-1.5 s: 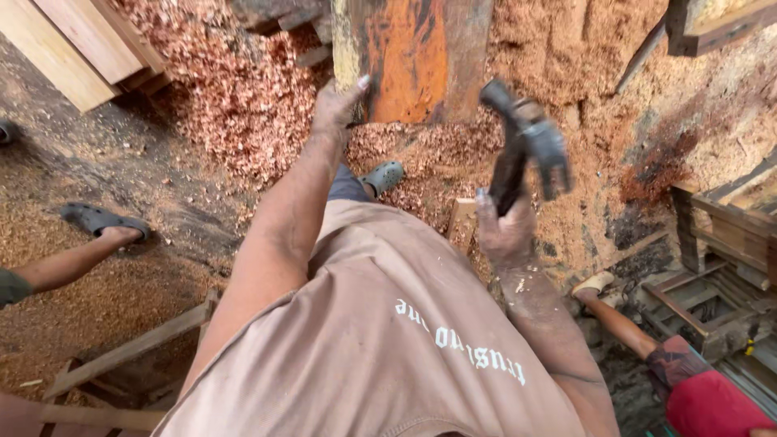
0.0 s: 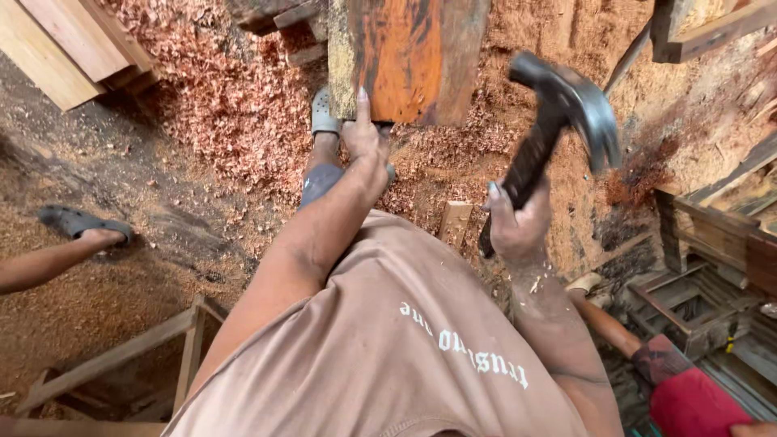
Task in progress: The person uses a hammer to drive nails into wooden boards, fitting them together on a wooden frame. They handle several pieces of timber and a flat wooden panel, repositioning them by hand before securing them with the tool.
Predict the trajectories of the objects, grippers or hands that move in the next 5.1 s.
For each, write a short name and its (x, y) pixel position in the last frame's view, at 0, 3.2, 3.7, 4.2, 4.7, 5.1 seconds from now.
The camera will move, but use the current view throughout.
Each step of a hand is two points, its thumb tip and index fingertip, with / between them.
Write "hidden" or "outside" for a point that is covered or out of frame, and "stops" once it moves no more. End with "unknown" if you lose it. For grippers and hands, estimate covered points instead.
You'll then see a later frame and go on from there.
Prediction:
black-handled claw hammer: (539, 146) (480, 150) (630, 15) outside outside outside
wide weathered wooden board: (407, 51) hidden (404, 5) (370, 73) (367, 107) (352, 212)
right hand: (493, 185)/(510, 167) (463, 191)/(473, 187) (590, 72)/(606, 63) outside (439, 111)/(435, 117) (473, 91)/(465, 83)

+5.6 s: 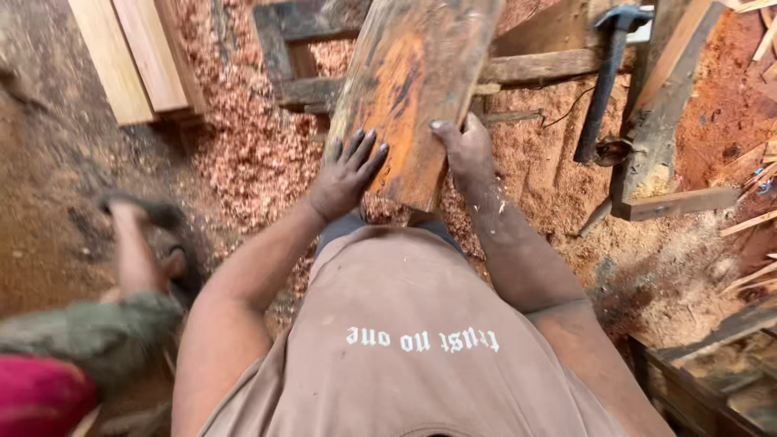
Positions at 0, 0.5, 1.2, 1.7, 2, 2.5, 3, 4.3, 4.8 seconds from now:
wide weathered wooden board: (419, 75) (354, 46) (278, 95) (289, 113) (286, 108) (273, 113) (296, 160) (337, 71) (341, 75)
left hand: (363, 180)/(385, 149) (362, 200)/(356, 175) (308, 218)/(307, 212) (289, 160)/(292, 162) (303, 163)/(290, 165) (297, 187)/(293, 175) (265, 189)/(260, 173) (333, 170)/(337, 170) (337, 167)/(342, 172)
right hand: (438, 126)/(439, 125) (404, 106)/(382, 129) (391, 103)/(386, 121) (396, 102)/(384, 110) (401, 107)/(390, 117) (387, 133)/(396, 111) (290, 173)/(299, 155) (421, 69)/(444, 65) (421, 79)/(446, 63)

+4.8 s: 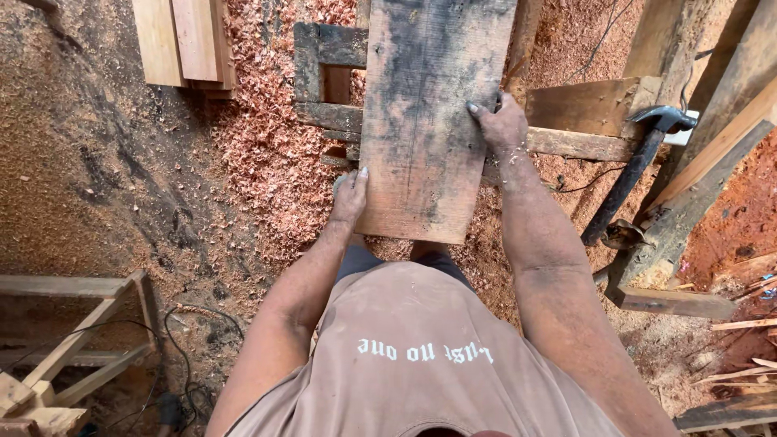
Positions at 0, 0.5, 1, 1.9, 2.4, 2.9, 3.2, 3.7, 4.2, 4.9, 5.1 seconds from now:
black-handled claw hammer: (633, 170) (633, 170) (633, 170) (633, 170) (620, 180) (640, 187) (682, 188) (698, 204) (518, 22) (489, 2) (488, 1)
wide weathered wooden board: (433, 107) (440, 117) (436, 121) (442, 111) (435, 119) (433, 124) (439, 122) (440, 136) (440, 147) (437, 136) (434, 141)
left hand: (364, 170)/(364, 174) (375, 181)/(371, 183) (372, 188)/(363, 186) (373, 176)/(365, 178) (378, 186)/(366, 184) (379, 198)/(375, 196) (380, 200)/(376, 198) (408, 189)/(408, 167) (443, 89)/(443, 44) (430, 80)/(421, 31) (433, 82)/(423, 37)
right hand: (469, 109)/(494, 100) (482, 102)/(507, 95) (472, 104)/(501, 100) (491, 86)/(517, 80) (559, 231)/(602, 228) (608, 211)/(638, 192) (711, 212)/(697, 192) (726, 177)/(762, 171) outside (535, 14)/outside (543, 4)/outside

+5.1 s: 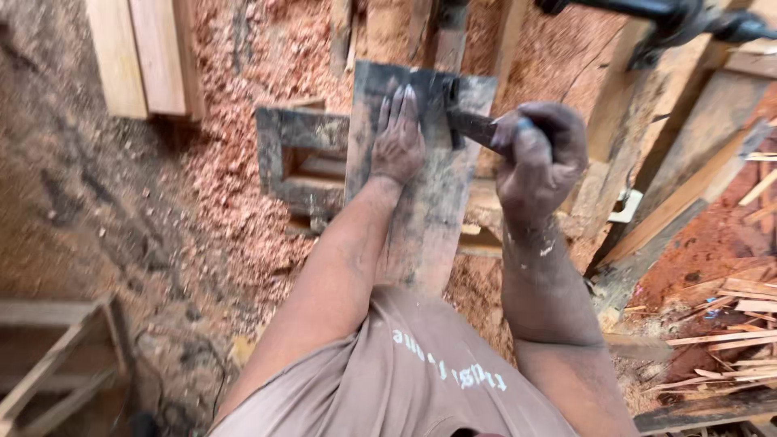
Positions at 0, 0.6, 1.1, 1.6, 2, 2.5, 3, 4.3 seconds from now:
black-handled claw hammer: (483, 129) (477, 159) (566, 271) (506, 296) (448, 290) (447, 271) (452, 264) (503, 234)
left hand: (417, 130)/(409, 91) (414, 118)/(413, 101) (437, 193)/(459, 179) (287, 250)/(249, 233) (371, 276)/(370, 266) (367, 272)/(368, 271) (366, 269)/(370, 266) (425, 136)/(428, 105)
right hand: (532, 132)/(531, 119) (554, 244)/(546, 226) (736, 318)/(729, 286) (601, 293)/(596, 286) (468, 324)/(477, 304) (462, 310)/(467, 295) (458, 301)/(465, 287) (487, 283)/(498, 271)

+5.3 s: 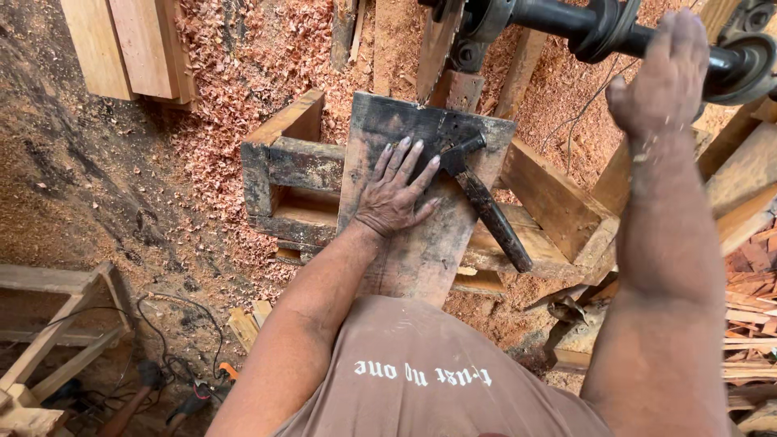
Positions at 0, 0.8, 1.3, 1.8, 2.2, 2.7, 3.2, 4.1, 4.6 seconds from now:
left hand: (434, 202)/(435, 157) (433, 198)/(435, 150) (441, 187)/(432, 137) (370, 122)/(335, 71) (370, 120)/(338, 71) (370, 118)/(338, 67) (371, 116)/(338, 61) (372, 115)/(340, 64) (311, 171)/(296, 142)
right hand: (623, 84)/(669, 31) (580, 104)/(606, 76) (497, 125)/(490, 111) (490, 119)/(486, 109) (489, 118)/(485, 107) (492, 115)/(488, 107) (493, 108)/(489, 100) (492, 108)/(488, 99) (458, 200)/(510, 149)

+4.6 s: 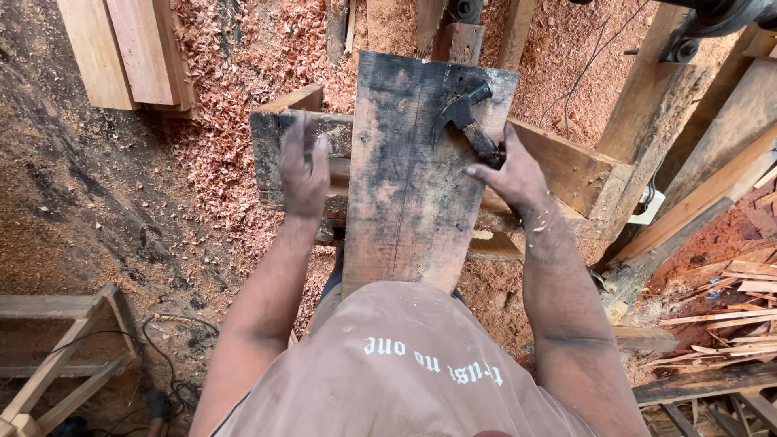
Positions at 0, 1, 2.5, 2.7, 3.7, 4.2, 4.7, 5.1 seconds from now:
black-handled claw hammer: (480, 136) (480, 136) (480, 136) (487, 187) (409, 271) (418, 275) (426, 266) (411, 251)
wide weathered wooden board: (420, 172) (423, 192) (435, 178) (437, 184) (447, 197) (443, 193) (450, 194) (447, 203)
left hand: (323, 140)/(310, 110) (436, 180)/(432, 145) (462, 191)/(443, 139) (469, 198)/(447, 145) (408, 211)/(409, 188) (412, 203)/(410, 181) (412, 205)/(408, 185) (406, 206)/(399, 190)
right hand: (465, 168)/(510, 119) (615, 81)/(641, 44) (530, 176)/(553, 149) (512, 216)/(537, 178) (449, 240)/(453, 224) (457, 241)/(457, 225) (462, 231)/(467, 224) (454, 231)/(458, 223)

